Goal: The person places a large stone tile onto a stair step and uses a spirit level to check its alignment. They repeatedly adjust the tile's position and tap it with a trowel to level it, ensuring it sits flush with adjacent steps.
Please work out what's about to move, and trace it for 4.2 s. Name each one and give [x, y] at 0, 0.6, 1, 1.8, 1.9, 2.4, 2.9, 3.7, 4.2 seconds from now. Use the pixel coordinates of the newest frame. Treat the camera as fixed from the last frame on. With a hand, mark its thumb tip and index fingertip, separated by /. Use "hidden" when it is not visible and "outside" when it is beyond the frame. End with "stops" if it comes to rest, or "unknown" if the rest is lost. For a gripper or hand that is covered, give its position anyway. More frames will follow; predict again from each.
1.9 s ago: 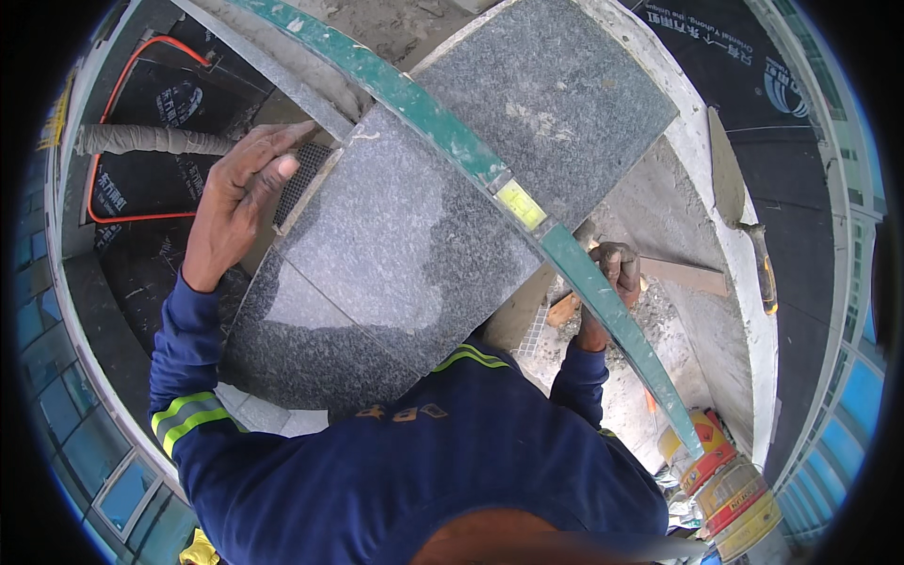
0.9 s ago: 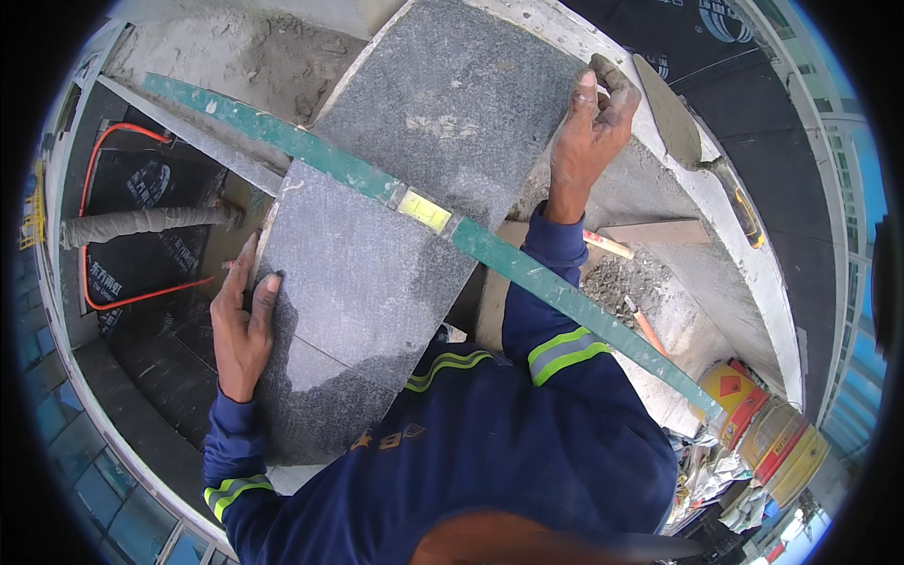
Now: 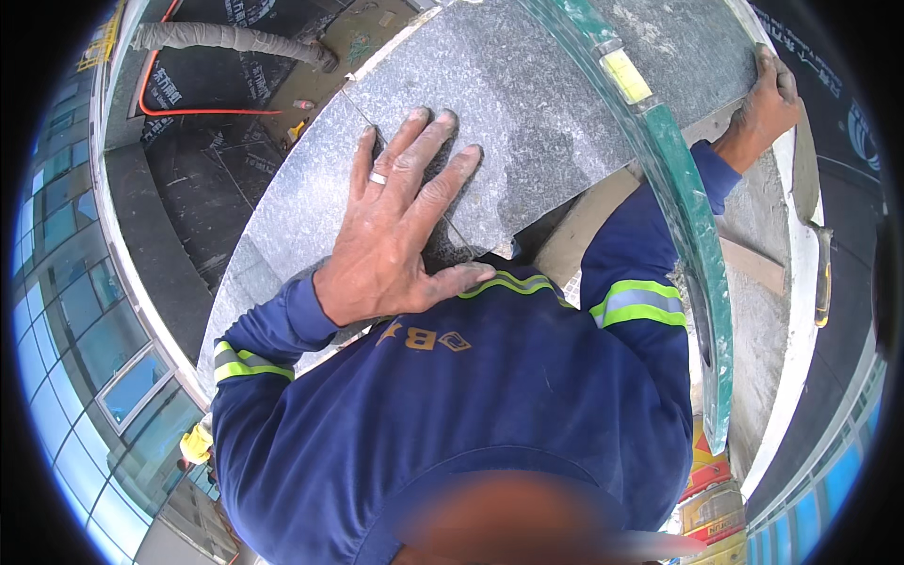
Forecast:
large grey stone tile: [572, 99] [576, 84] [583, 79] [581, 65] [579, 66] [570, 83] [569, 74] [575, 63] [574, 63]
left hand: [480, 271]/[475, 151] [471, 244]/[457, 121] [474, 249]/[457, 131] [365, 66]/[351, 60] [362, 53]/[358, 60] [386, 33]/[376, 40] [385, 19]/[376, 14] stops
right hand: [759, 52]/[760, 51] [754, 44]/[753, 45] [754, 44]/[751, 45] [782, 92]/[783, 88] [758, 115]/[757, 112] [518, 234]/[525, 223] [529, 235]/[522, 227] stops

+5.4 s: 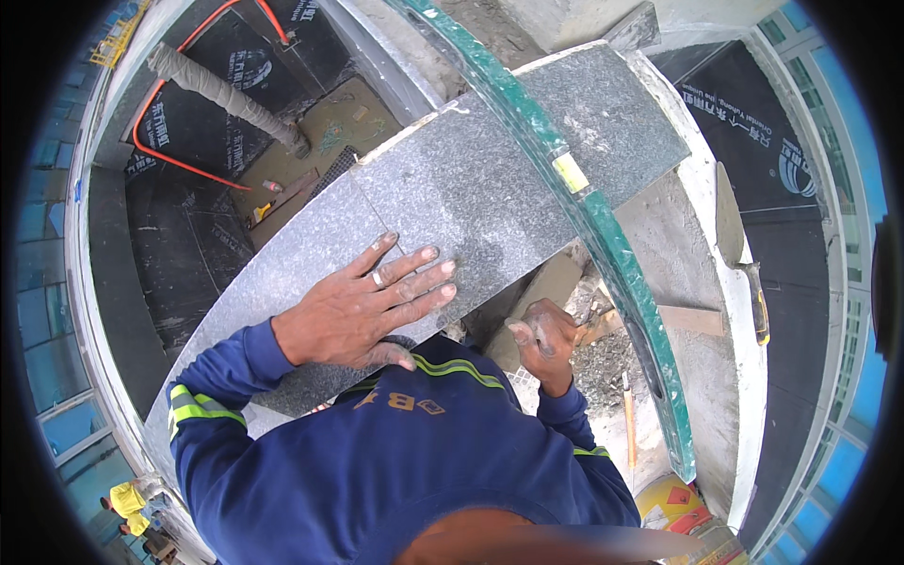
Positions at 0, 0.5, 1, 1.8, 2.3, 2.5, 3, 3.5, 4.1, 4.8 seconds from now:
left hand: [411, 373]/[450, 290] [376, 279]/[363, 188] [386, 321]/[390, 234] [342, 180]/[347, 166] [355, 164]/[356, 155] [351, 171]/[354, 167] [350, 174]/[352, 170] [325, 172]/[326, 157] [382, 371]/[413, 303] [421, 353]/[475, 276]
right hand: [505, 319]/[526, 328] [531, 298]/[543, 305] [543, 298]/[546, 291] [511, 316]/[528, 306] [478, 321]/[488, 308] [480, 316]/[484, 305] [484, 314]/[484, 307] [475, 345]/[488, 331] [508, 306]/[512, 299] [504, 294]/[506, 287]

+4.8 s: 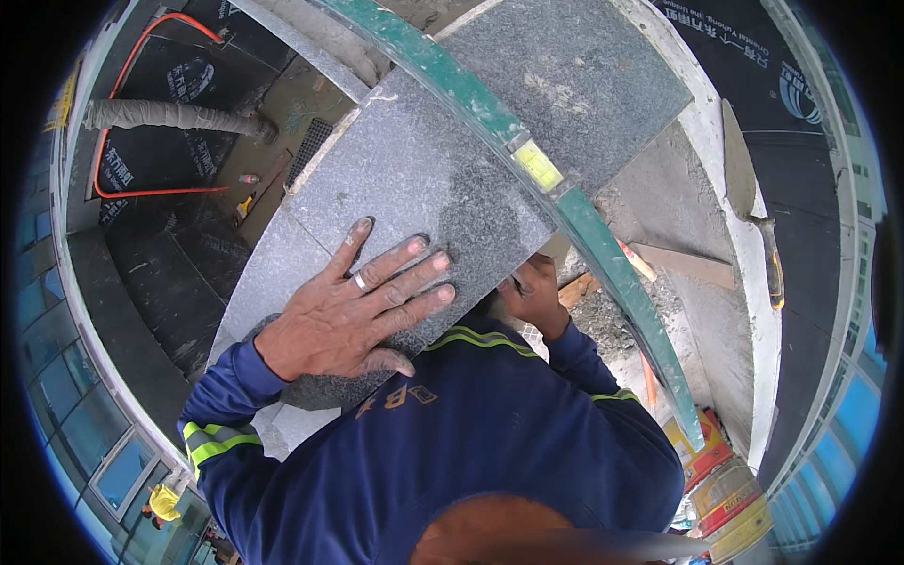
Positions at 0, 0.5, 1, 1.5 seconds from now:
left hand: [408, 376]/[446, 290] [398, 406]/[421, 335] [386, 414]/[385, 364] [365, 435]/[331, 382]
right hand: [490, 279]/[491, 271] [534, 254]/[542, 259] [660, 126]/[678, 93] [651, 128]/[655, 92]

